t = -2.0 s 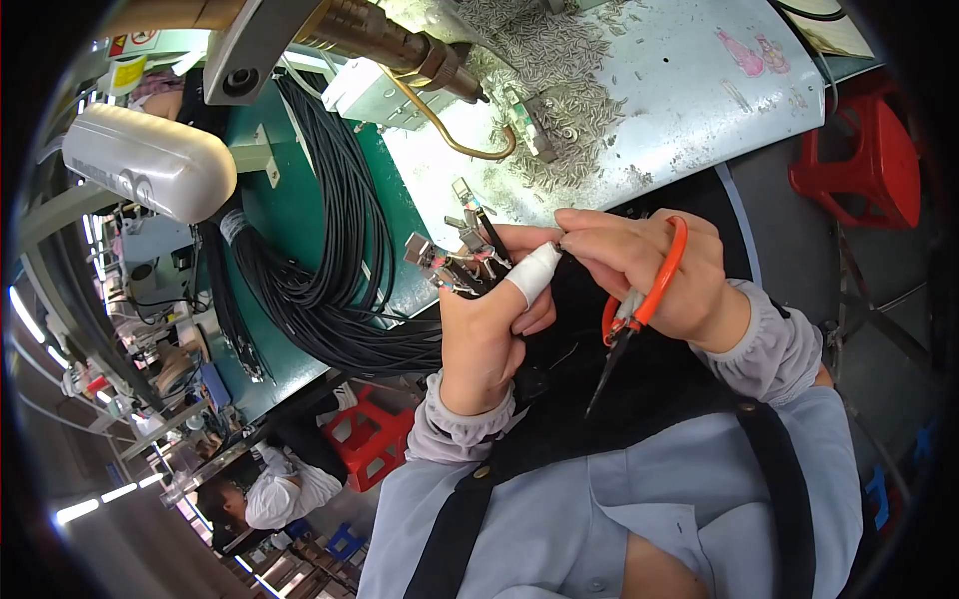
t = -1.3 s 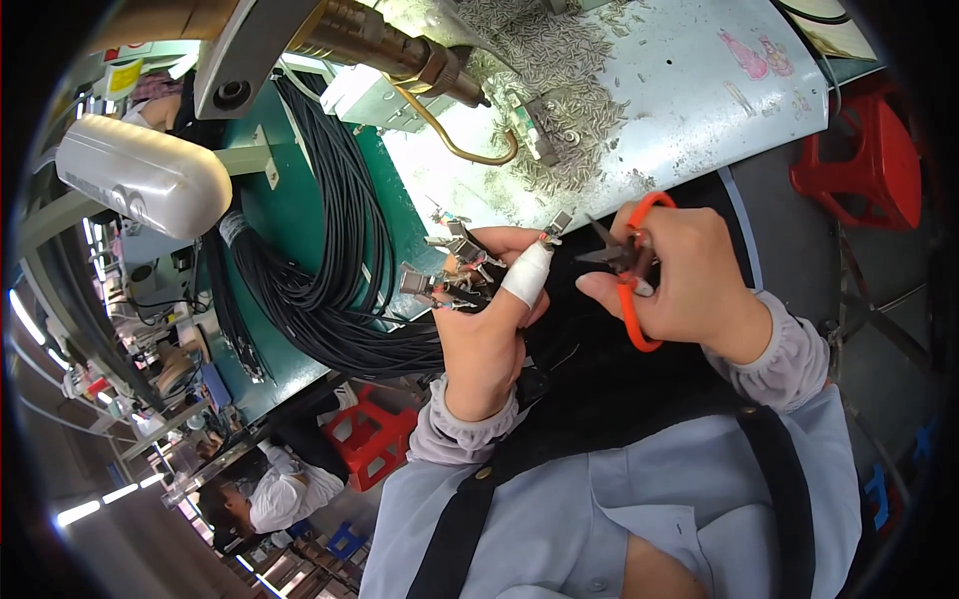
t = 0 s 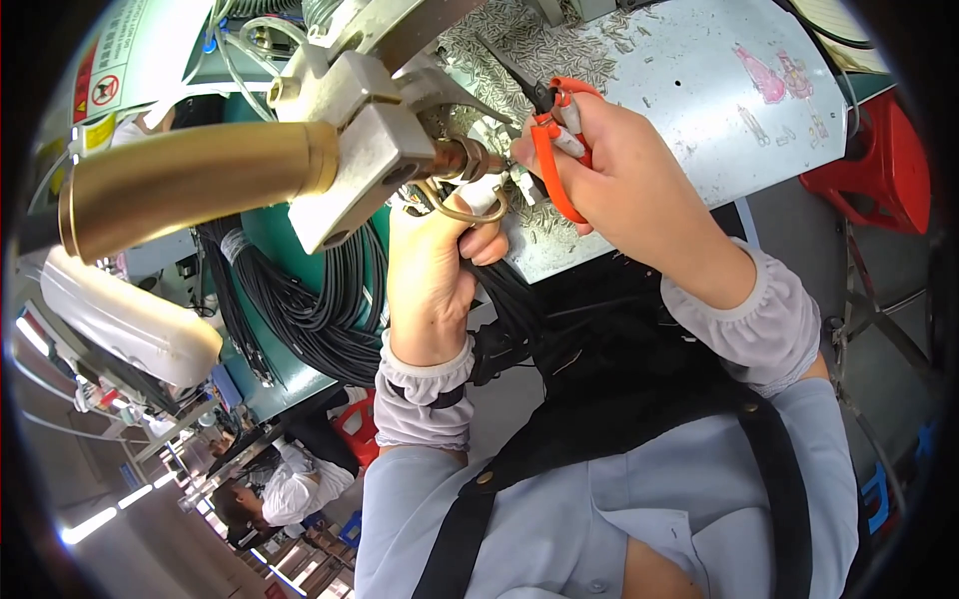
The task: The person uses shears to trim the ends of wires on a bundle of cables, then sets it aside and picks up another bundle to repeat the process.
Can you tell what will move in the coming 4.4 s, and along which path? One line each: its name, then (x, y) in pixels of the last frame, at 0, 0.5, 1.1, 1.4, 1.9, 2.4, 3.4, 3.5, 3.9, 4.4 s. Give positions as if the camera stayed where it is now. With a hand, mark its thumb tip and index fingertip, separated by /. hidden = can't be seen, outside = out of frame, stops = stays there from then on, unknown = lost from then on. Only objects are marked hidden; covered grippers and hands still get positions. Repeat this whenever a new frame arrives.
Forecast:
orange-handled shears: (551, 126) (621, 169) (628, 198) (614, 348) (632, 312) (624, 337) (610, 290) (607, 285) (647, 221) (554, 124)
bundle of black cables with metal connectors: (427, 198) (425, 248) (503, 313) (477, 301) (496, 298) (487, 308) (471, 327) (471, 328) (424, 217) (418, 192)
left hand: (479, 180)/(480, 169) (492, 218)/(500, 206) (576, 303)/(579, 264) (552, 306)/(556, 254) (571, 304)/(566, 284) (557, 295)/(545, 275) (544, 289)/(522, 270) (547, 289)/(521, 269) (496, 205)/(496, 193) (481, 183)/(479, 169)
right hand: (529, 151)/(549, 158) (572, 186)/(582, 191) (577, 244)/(586, 226) (588, 273)/(574, 258) (605, 283)/(594, 269) (607, 284)/(599, 270) (586, 308)/(633, 289) (585, 309)/(633, 292) (593, 245)/(616, 259) (525, 148)/(542, 145)

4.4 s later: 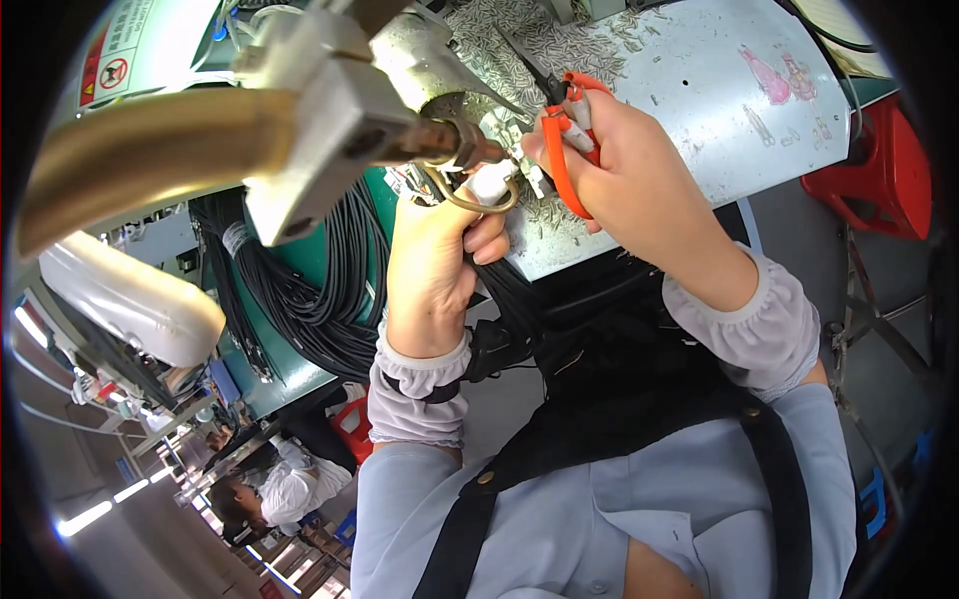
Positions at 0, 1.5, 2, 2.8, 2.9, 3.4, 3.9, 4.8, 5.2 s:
orange-handled shears: (562, 120) (612, 350) (655, 302) (602, 283) (606, 277) (579, 121) (561, 122) (634, 218) (637, 320)
bundle of black cables with metal connectors: (424, 184) (475, 294) (467, 300) (465, 317) (462, 292) (427, 178) (427, 187) (487, 294) (468, 304)
left hand: (488, 176)/(486, 162) (553, 288)/(545, 248) (546, 284)/(534, 260) (544, 282)/(523, 262) (529, 260)/(522, 248) (500, 169)/(501, 162) (487, 173)/(484, 165) (562, 287)/(569, 247) (535, 284)/(530, 249)
right hand: (533, 142)/(549, 140) (594, 255)/(581, 237) (596, 276)/(584, 256) (585, 301)/(634, 298) (592, 296)/(631, 294) (550, 140)/(571, 139) (534, 145)/(551, 146) (588, 246)/(586, 213) (592, 258)/(584, 249)

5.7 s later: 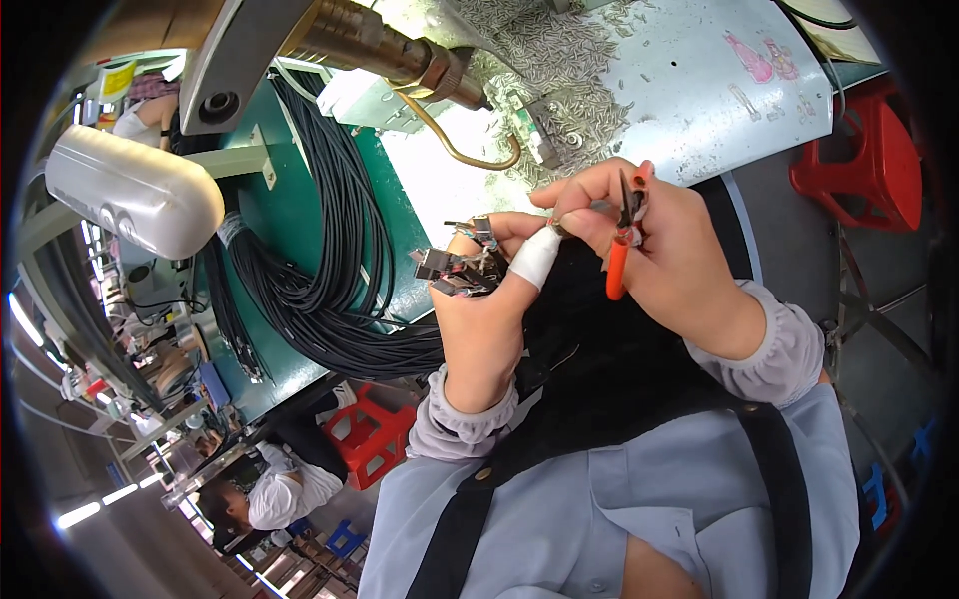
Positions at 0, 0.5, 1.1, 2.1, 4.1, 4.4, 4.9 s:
orange-handled shears: (626, 232) (603, 249) (562, 100) (681, 174) (598, 258) (606, 251) (553, 96)
bundle of black cables with metal connectors: (469, 270) (459, 259) (421, 154) (454, 261) (467, 295) (453, 259) (422, 163)
left hand: (547, 246)/(531, 225) (529, 236)/(513, 214) (487, 146)/(482, 143) (520, 216)/(532, 205) (523, 250)/(509, 236) (513, 223)/(504, 218) (489, 149)/(482, 145)
right hand: (568, 225)/(586, 209) (586, 269)/(635, 258) (539, 121)/(549, 121) (621, 156)/(618, 143) (582, 285)/(627, 261) (585, 271)/(627, 266) (530, 118)/(557, 123)

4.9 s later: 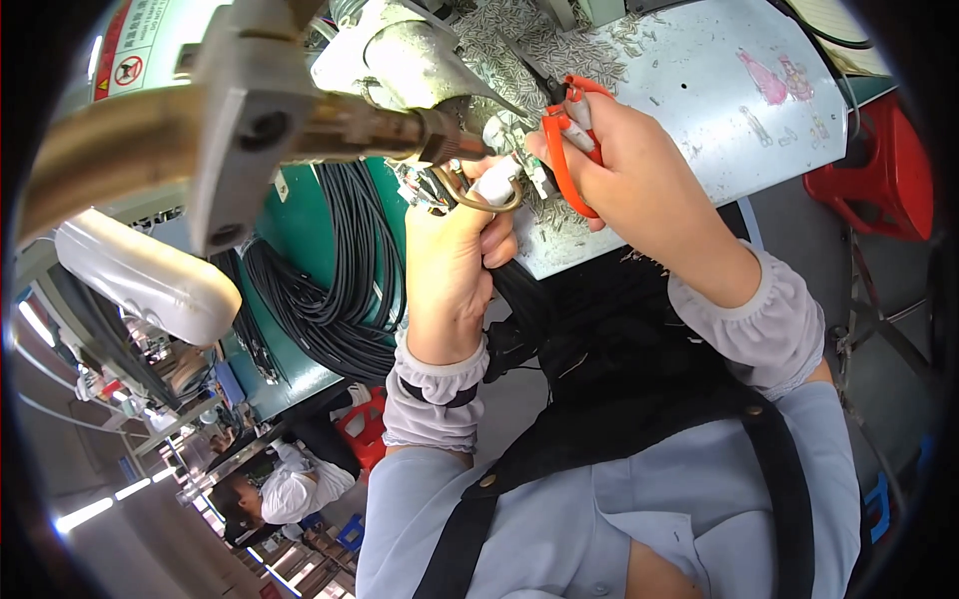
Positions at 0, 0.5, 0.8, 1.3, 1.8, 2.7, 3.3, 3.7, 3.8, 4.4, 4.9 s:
orange-handled shears: (563, 120) (557, 126) (572, 131) (645, 278) (577, 328) (643, 222) (634, 305) (629, 307) (614, 323) (630, 274) (603, 286)
bundle of black cables with metal connectors: (432, 189) (438, 199) (427, 207) (451, 293) (459, 305) (496, 310) (476, 329) (481, 323) (496, 331) (480, 324) (464, 332)
left hand: (498, 175)/(492, 170) (495, 180)/(486, 179) (504, 200)/(499, 178) (501, 288)/(515, 217) (510, 302)/(513, 225) (561, 292)/(568, 255) (545, 293)/(524, 262) (555, 294)/(536, 270) (557, 294)/(542, 273) (555, 290)/(537, 269) (538, 284)/(525, 268)
right hand: (540, 144)/(568, 147) (533, 144)/(559, 147) (545, 156)/(562, 156) (602, 286)/(609, 323) (575, 301)/(615, 400) (590, 238)/(582, 222) (580, 283)/(572, 262) (583, 275)/(586, 258) (581, 275)/(586, 261) (585, 268)/(592, 262) (578, 310)/(617, 280)

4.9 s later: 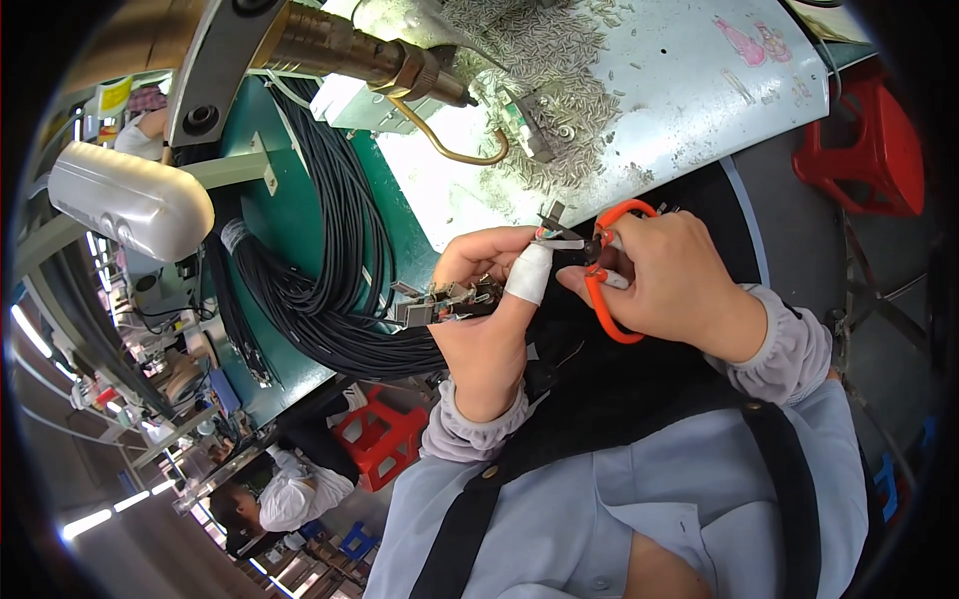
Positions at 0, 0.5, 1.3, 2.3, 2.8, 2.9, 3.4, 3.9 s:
orange-handled shears: (599, 255) (616, 242) (643, 221) (543, 85) (620, 127) (630, 131) (610, 130) (543, 78)
bundle of black cables with metal connectors: (457, 302) (456, 249) (416, 181) (415, 153) (433, 243) (432, 254) (420, 212) (412, 152)
left hand: (533, 250)/(518, 235) (533, 222)/(530, 210) (495, 171)/(496, 158) (483, 148)/(475, 139) (518, 233)/(517, 188) (520, 244)/(520, 197) (496, 188)/(488, 169) (484, 142)/(482, 136)

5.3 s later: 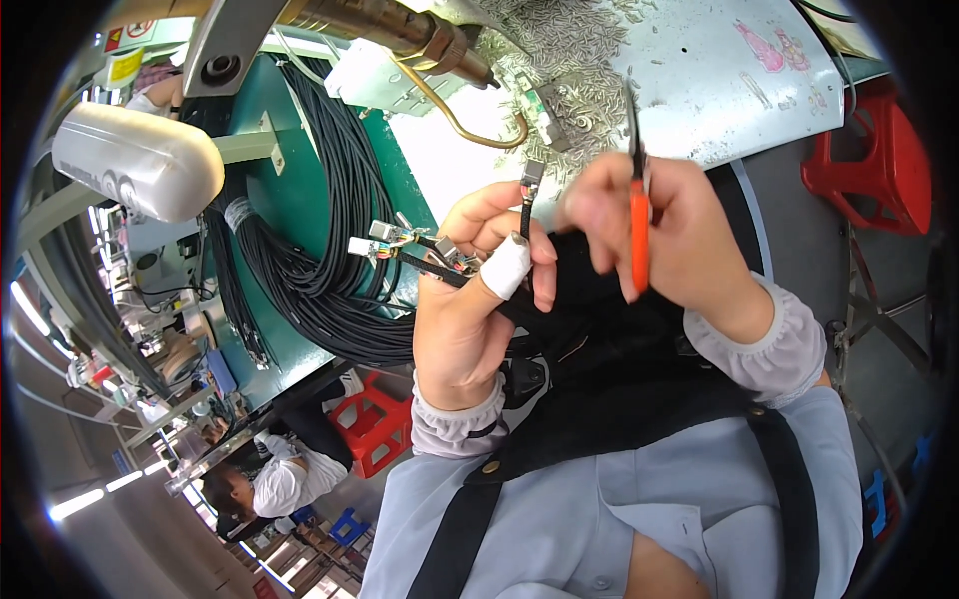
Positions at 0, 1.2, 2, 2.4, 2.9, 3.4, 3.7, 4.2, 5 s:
orange-handled shears: (640, 192) (657, 260) (614, 209) (767, 237) (601, 246) (657, 155) (647, 319) (656, 265) (628, 253)
bundle of black cables with metal connectors: (437, 259) (443, 258) (457, 265) (453, 251) (487, 247) (501, 276) (475, 271) (471, 277) (462, 280)
left hand: (515, 252)/(519, 186) (516, 247)/(505, 177) (519, 263)/(523, 186) (534, 223)/(519, 179) (540, 214)/(546, 168) (575, 252)/(582, 231) (559, 253)/(558, 236) (561, 254)/(543, 235) (545, 247)/(530, 229)
right hand: (583, 201)/(573, 209) (583, 251)/(606, 244) (602, 210)/(621, 195) (695, 186)/(668, 143) (578, 269)/(580, 261) (599, 203)/(599, 207) (618, 225)/(601, 211) (603, 233)/(600, 217) (598, 273)/(645, 254)

